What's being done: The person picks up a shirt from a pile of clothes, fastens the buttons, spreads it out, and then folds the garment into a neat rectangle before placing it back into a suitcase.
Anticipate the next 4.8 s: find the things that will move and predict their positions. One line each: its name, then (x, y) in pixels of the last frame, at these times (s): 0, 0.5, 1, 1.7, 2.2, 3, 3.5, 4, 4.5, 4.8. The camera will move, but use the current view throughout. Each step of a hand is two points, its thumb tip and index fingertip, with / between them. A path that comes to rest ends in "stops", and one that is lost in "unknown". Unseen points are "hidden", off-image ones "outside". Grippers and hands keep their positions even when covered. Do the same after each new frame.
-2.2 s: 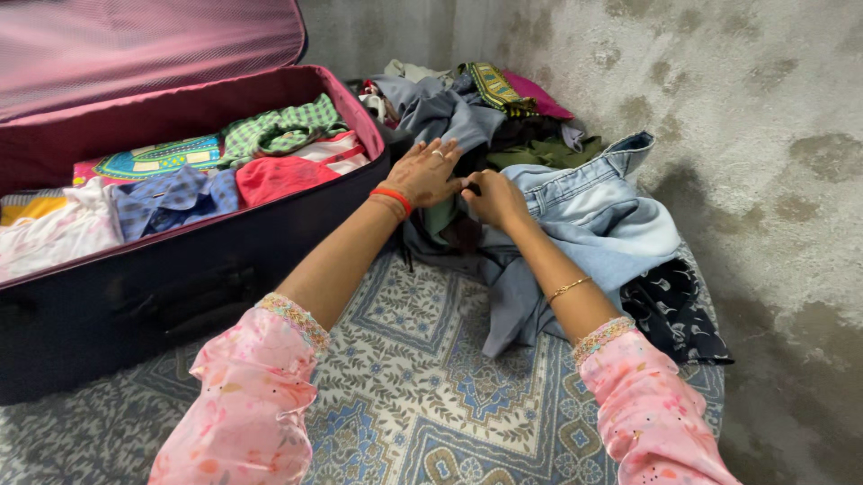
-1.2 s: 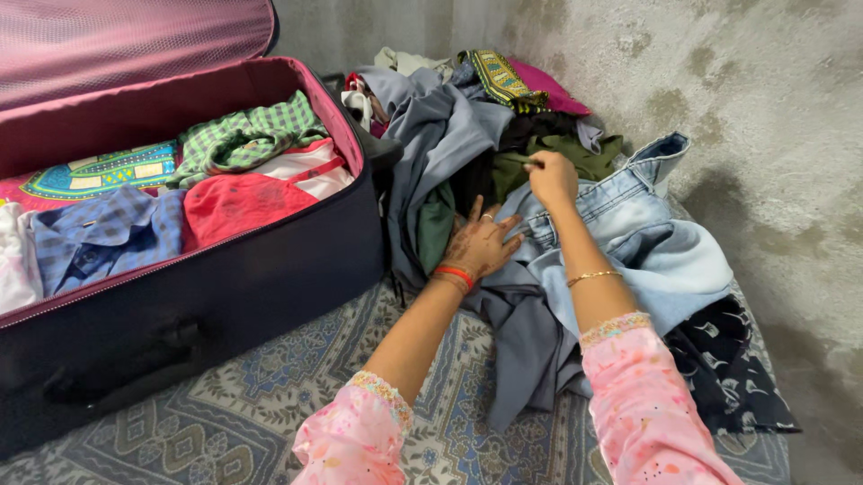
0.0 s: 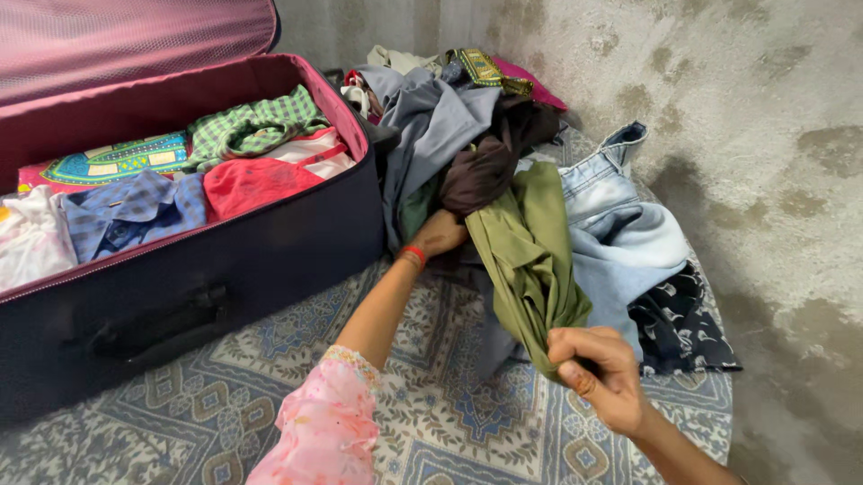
olive green button-up shirt: (533, 263) (491, 396) (394, 451) outside outside (375, 423) (362, 442) (382, 476) (376, 415) (409, 428)
left hand: (475, 220)/(474, 207) (449, 243)/(438, 233) (330, 392)/(345, 346) outside outside outside/(291, 434) outside (228, 376)/(219, 358) (206, 288)/(202, 275) (316, 344)/(337, 320)
right hand: (562, 376)/(568, 375) outside outside outside outside/(278, 454) (514, 455)/(515, 398) outside/(474, 451) (421, 378)/(425, 341) (460, 239)/(451, 243) (426, 324)/(395, 302)

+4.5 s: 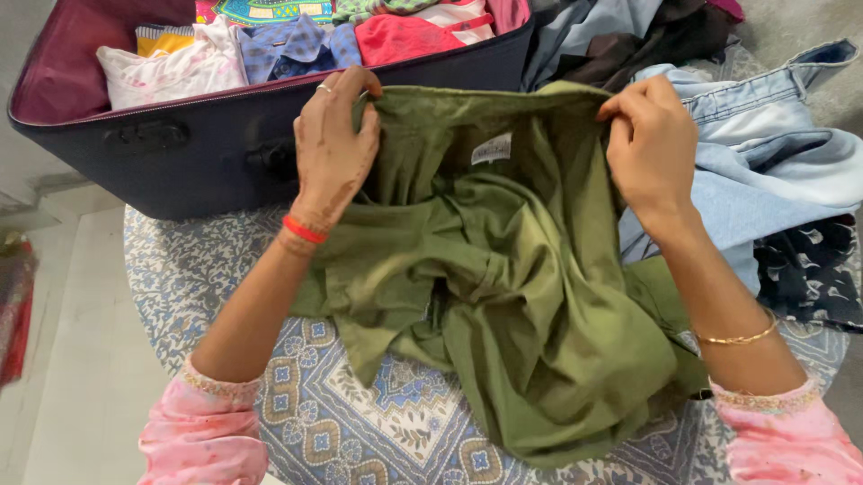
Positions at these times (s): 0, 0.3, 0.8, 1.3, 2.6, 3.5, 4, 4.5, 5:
olive green button-up shirt: (492, 269) (509, 295) (505, 302) (507, 297) (498, 298) (498, 301) (502, 300) (502, 301) (497, 295)
left hand: (376, 118)/(376, 105) (441, 204)/(462, 188) (471, 200)/(475, 191) (507, 156)/(502, 149) (494, 181)/(494, 195) (495, 194)/(492, 193) (495, 189)/(494, 186) (490, 187)/(493, 191) (480, 175)/(477, 162)
right hand: (618, 124)/(605, 126) (550, 207)/(525, 180) (537, 197)/(516, 186) (522, 159)/(524, 153) (499, 193)/(504, 180) (507, 193)/(508, 181) (507, 187)/(509, 180) (497, 196)/(505, 176) (512, 197)/(527, 182)

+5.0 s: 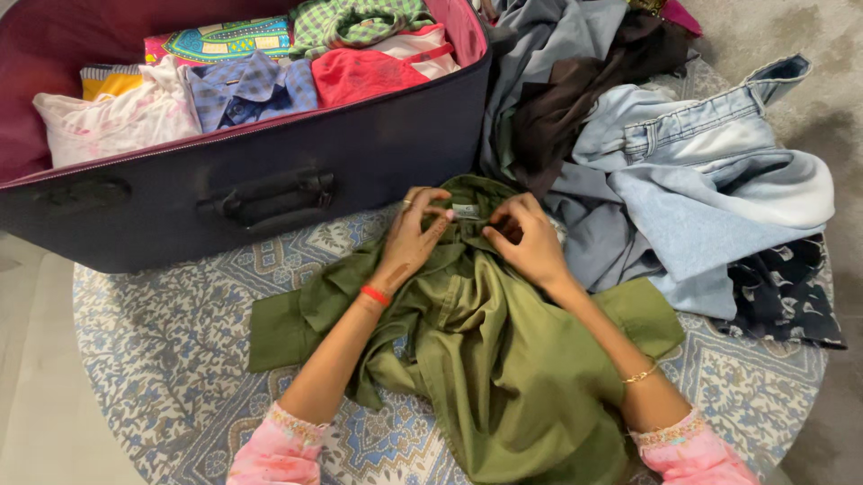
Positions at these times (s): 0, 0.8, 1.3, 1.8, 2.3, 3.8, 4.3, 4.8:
olive green button-up shirt: (479, 337) (488, 354) (491, 355) (494, 356) (498, 345) stops
left hand: (451, 213)/(447, 200) (461, 306)/(460, 292) (468, 311)/(464, 303) (489, 263)/(483, 261) (501, 199)/(491, 204) (502, 197)/(492, 195) (494, 190)/(489, 196) (494, 189)/(490, 198)
right hand: (486, 233)/(500, 216) (511, 267)/(507, 253) (513, 290)/(510, 275) (500, 265)/(504, 248) (521, 203)/(528, 185) (501, 204)/(505, 188) (500, 207)/(506, 185) (502, 208)/(505, 196)

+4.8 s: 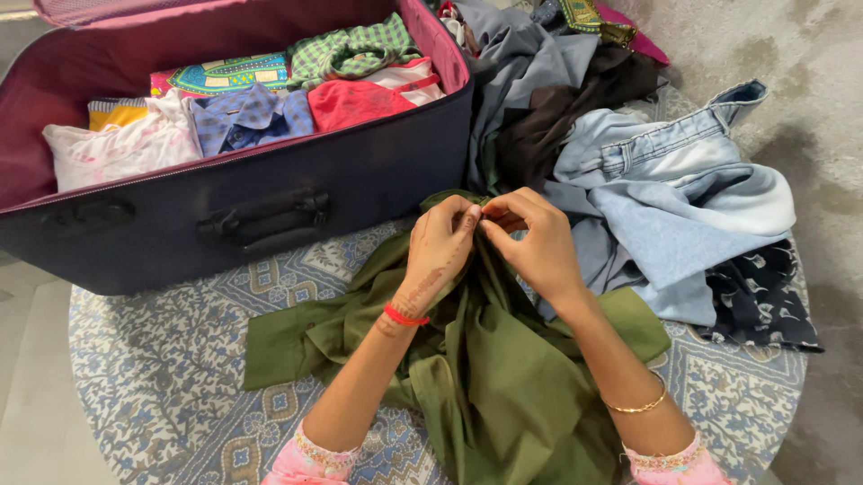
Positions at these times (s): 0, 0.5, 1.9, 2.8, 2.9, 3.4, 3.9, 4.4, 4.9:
olive green button-up shirt: (485, 350) (486, 347) (486, 364) (490, 364) (488, 364) (489, 365) (487, 371) (487, 367) (485, 362)
left hand: (477, 205)/(474, 214) (481, 208)/(479, 219) (463, 303)/(461, 290) (510, 267)/(499, 262) (509, 267)/(499, 264) (508, 269)/(502, 264) (504, 268)/(500, 261) (500, 263)/(495, 260) (491, 257)/(491, 249)
right hand: (484, 221)/(487, 210) (487, 225)/(491, 213) (531, 303)/(531, 287) (537, 273)/(542, 251) (527, 278)/(533, 256) (532, 274)/(534, 258) (513, 281)/(520, 263) (516, 271)/(518, 261) (551, 314)/(552, 304)

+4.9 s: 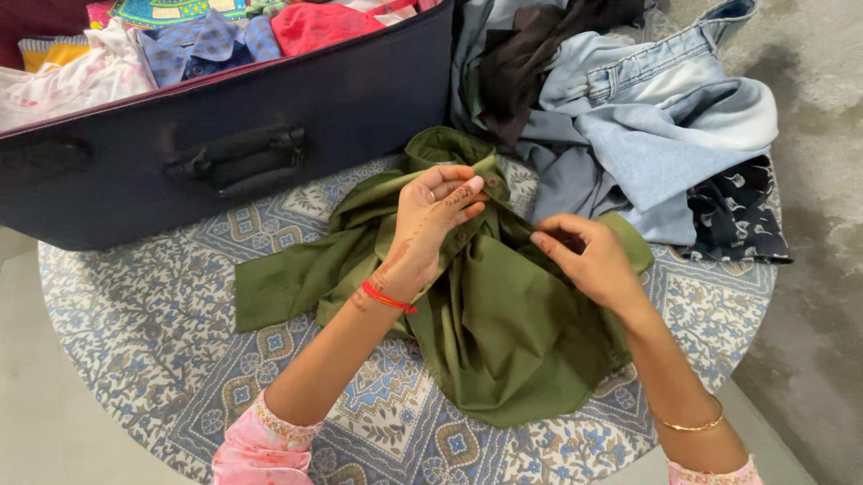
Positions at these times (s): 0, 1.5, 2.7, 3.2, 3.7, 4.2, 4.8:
left hand: (476, 183)/(475, 176) (511, 245)/(509, 239) (497, 238)/(500, 232) (497, 235)/(502, 228) (501, 234)/(496, 224) (502, 235)/(502, 233) (499, 241)/(501, 235)
right hand: (536, 240)/(536, 231) (531, 251)/(542, 240) (507, 249)/(516, 236) (519, 245)/(525, 227) (518, 250)/(521, 230) (513, 252)/(516, 231) (509, 254)/(516, 234)

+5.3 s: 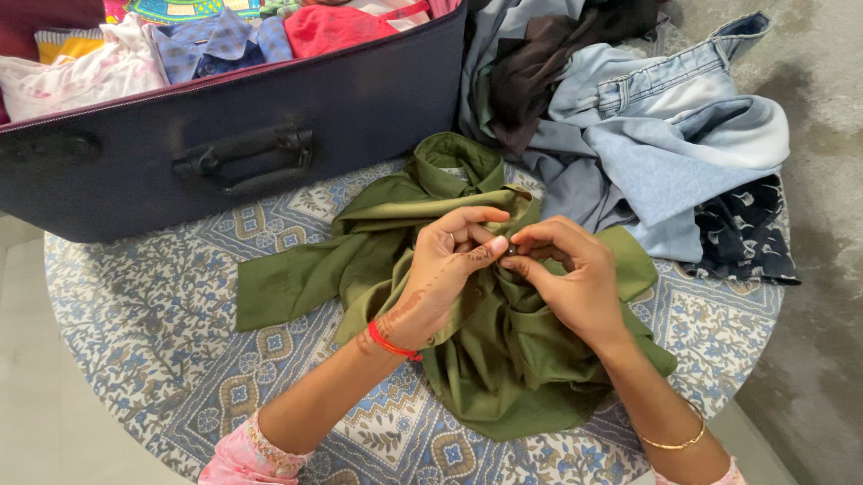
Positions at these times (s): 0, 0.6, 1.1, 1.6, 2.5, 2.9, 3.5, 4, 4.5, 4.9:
olive green button-up shirt: (479, 303) (473, 288) (470, 286) (467, 287) (470, 285) (475, 287) (469, 286) stops
left hand: (503, 242)/(504, 219) (455, 140)/(434, 130) (459, 197)/(468, 164) (460, 225)/(456, 213) (488, 220)/(483, 226) (496, 229)/(496, 235) (489, 224)/(494, 224) (497, 226)/(497, 227) (490, 222)/(480, 198) (471, 206)/(446, 177)
right hand: (510, 262)/(518, 239) (521, 266)/(535, 238) (519, 297)/(521, 288) (507, 224)/(517, 218) (530, 222)/(539, 220) (514, 235)/(516, 230) (507, 240)/(510, 222) (504, 238)/(506, 221) (502, 239)/(505, 220) (510, 231)/(518, 232)

